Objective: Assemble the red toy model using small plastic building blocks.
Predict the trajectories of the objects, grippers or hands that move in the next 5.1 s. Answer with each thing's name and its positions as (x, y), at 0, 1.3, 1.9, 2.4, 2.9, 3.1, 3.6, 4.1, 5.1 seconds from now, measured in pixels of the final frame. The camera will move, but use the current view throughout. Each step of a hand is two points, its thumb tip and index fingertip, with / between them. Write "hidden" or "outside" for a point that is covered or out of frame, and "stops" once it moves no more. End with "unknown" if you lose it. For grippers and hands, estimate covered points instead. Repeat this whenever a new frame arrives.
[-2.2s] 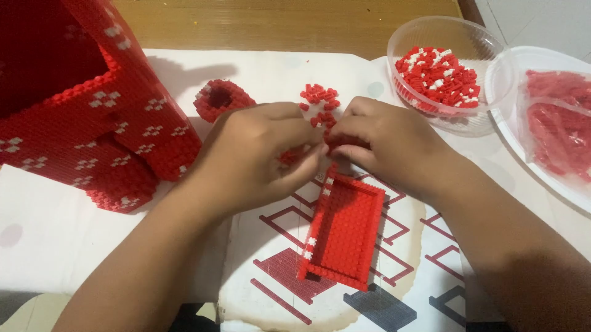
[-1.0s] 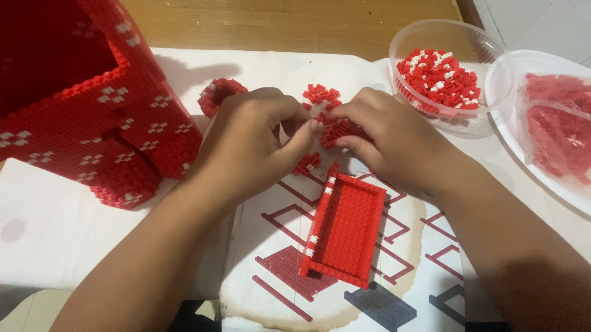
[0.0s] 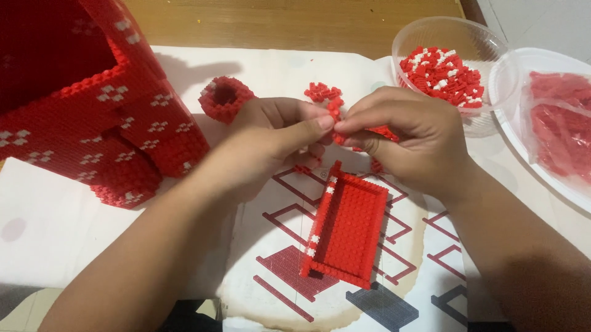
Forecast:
red rectangular block tray: (346, 228) (346, 228) (354, 206) (370, 198) (367, 215) (362, 212) (370, 206) (370, 209) (371, 211)
small red brick: (339, 136) (385, 78) hidden hidden hidden hidden (341, 242) (340, 246) (340, 247)
left hand: (332, 122)/(334, 130) (343, 152)/(339, 133) (320, 262)/(316, 253) (334, 255)/(329, 250) (321, 240)/(325, 238) (320, 237)/(328, 235) (317, 230)/(329, 223) (321, 240)/(329, 226) (321, 237)/(328, 225)
right hand: (343, 137)/(340, 127) (387, 70)/(374, 73) (389, 80)/(380, 96) (400, 93)/(403, 109) (436, 125)/(425, 129) (379, 226)/(367, 221) (355, 246)/(346, 241) (354, 246)/(347, 251) (347, 258)/(349, 247)

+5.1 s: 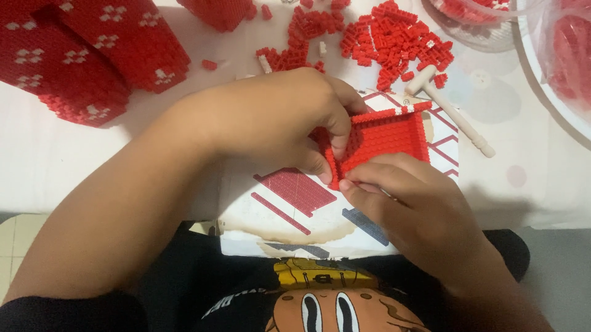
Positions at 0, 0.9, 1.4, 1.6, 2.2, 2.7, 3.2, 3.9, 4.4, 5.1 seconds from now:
red rectangular block tray: (380, 142) (384, 145) (383, 141) (383, 140) (386, 140) (387, 138) (464, 145) (397, 138) (402, 120) (401, 132)
small white toy mallet: (450, 109) (469, 105) (425, 177) (440, 191) (471, 230) (439, 182) (585, 146) (410, 190) (529, 110) (499, 91)
left hand: (321, 172)/(330, 158) (324, 174)/(346, 157) (325, 175)/(334, 167) (323, 174)/(337, 162) (327, 174)/(338, 160) (325, 166)/(342, 159) (358, 148)/(364, 133) (329, 162)/(344, 160) (330, 149)/(345, 140) (343, 161)/(332, 148)
right hand: (350, 195)/(351, 182) (495, 138)/(503, 136) (454, 212)/(445, 214) (470, 228)/(454, 216) (490, 242)/(439, 210) (485, 214)/(474, 202) (539, 235)/(518, 211) (453, 201)/(432, 189) (546, 160)/(512, 156) (499, 116)/(509, 107)

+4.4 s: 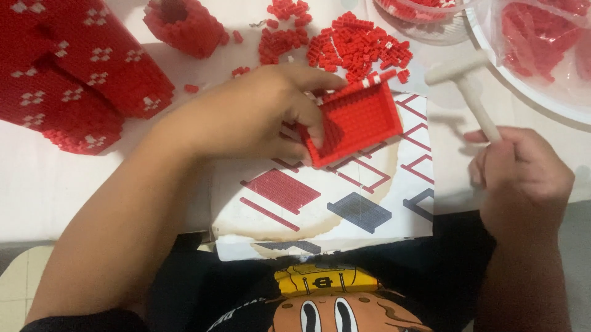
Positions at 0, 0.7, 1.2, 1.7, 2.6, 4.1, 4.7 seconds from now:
red rectangular block tray: (353, 120) (347, 131) (337, 137) (326, 133) stops
small white toy mallet: (473, 97) (456, 82) (467, 42) stops
left hand: (300, 155)/(312, 145) (308, 163)/(301, 153) (307, 139)/(289, 145) (244, 15)/(262, 2) (239, 67)/(241, 88) (221, 156)/(271, 59) (219, 57)/(259, 20)
right hand: (501, 140)/(472, 141) (458, 106)/(467, 97) (368, 55)/(361, 33) (343, 73)/(340, 61) (343, 31)/(324, 42) (338, 32)/(329, 25) (347, 37)/(338, 27)

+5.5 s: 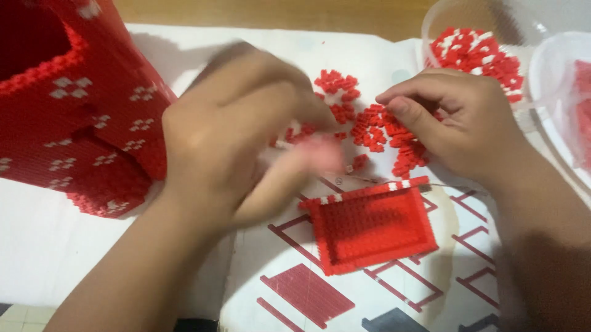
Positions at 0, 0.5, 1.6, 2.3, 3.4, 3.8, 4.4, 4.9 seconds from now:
hollow red block tube: (240, 98) (249, 100) (271, 71) (288, 86) (297, 95) (308, 104) (330, 110) (338, 133)
left hand: (340, 147)/(327, 127) (277, 90)/(252, 48) (292, 109)/(250, 3) (300, 118)/(282, 24) (312, 131)/(291, 39) (306, 139)/(301, 42) (335, 148)/(326, 73) (354, 166)/(339, 76)
right hand: (394, 101)/(384, 100) (446, 51)/(396, 79) outside/(427, 108) outside/(395, 116) outside/(411, 109) outside/(487, 48) outside/(472, 58) (371, 164)/(355, 100)

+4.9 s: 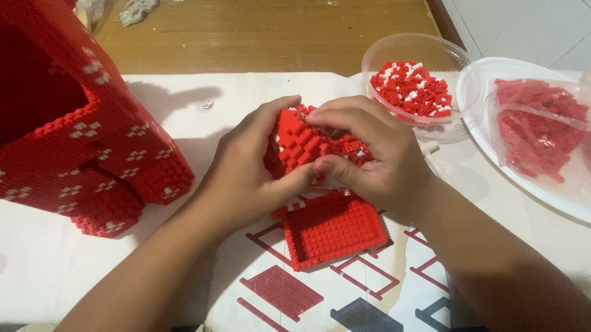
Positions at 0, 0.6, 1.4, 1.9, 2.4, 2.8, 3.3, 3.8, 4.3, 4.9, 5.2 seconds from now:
hollow red block tube: (295, 143) (300, 144) (288, 134) (288, 123) (293, 143) (308, 148) (303, 162) (241, 140) (210, 148) stops
red block ring section: hidden hidden hidden hidden hidden hidden (327, 124) (353, 116) (326, 116) (338, 123) (345, 130)
left hand: (316, 170)/(300, 105) (317, 169)/(304, 111) (316, 151)/(291, 102) (274, 104)/(284, 109) (329, 167)/(297, 100) (333, 175)/(309, 105) (331, 175)/(304, 97) (251, 142)/(230, 112) (301, 138)/(295, 91) (307, 140)/(308, 145) (318, 151)/(320, 152)
right hand: (320, 163)/(309, 121) (333, 149)/(314, 125) (335, 146)/(314, 112) (326, 155)/(325, 101) (331, 169)/(332, 92) (338, 150)/(316, 112) (356, 130)/(323, 103) (387, 72)/(335, 104) (355, 107)/(323, 96) (328, 124)/(322, 112) (338, 129)/(324, 111)

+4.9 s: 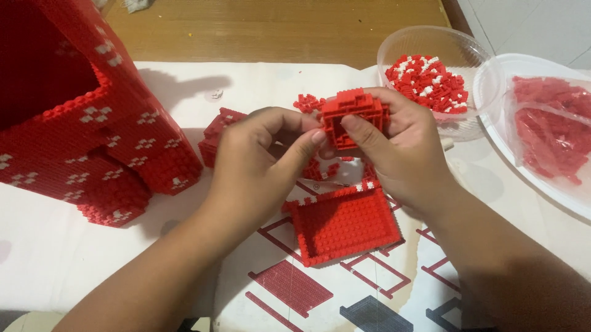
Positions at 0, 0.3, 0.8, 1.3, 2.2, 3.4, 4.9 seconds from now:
red block ring section: (355, 118) (363, 126) (371, 133) (406, 101) (328, 121) (319, 123) (315, 124)
left hand: (322, 135)/(323, 140) (333, 146)/(335, 147) (343, 155)/(326, 176) (339, 150)/(334, 160) (328, 138)/(323, 91) (325, 143)/(309, 92) (326, 134)/(318, 97)
right hand: (344, 118)/(337, 106) (358, 124)/(340, 105) (350, 116)/(349, 121) (392, 71)/(388, 82) (344, 137)/(320, 92) (340, 144)/(321, 98) (343, 153)/(312, 111)

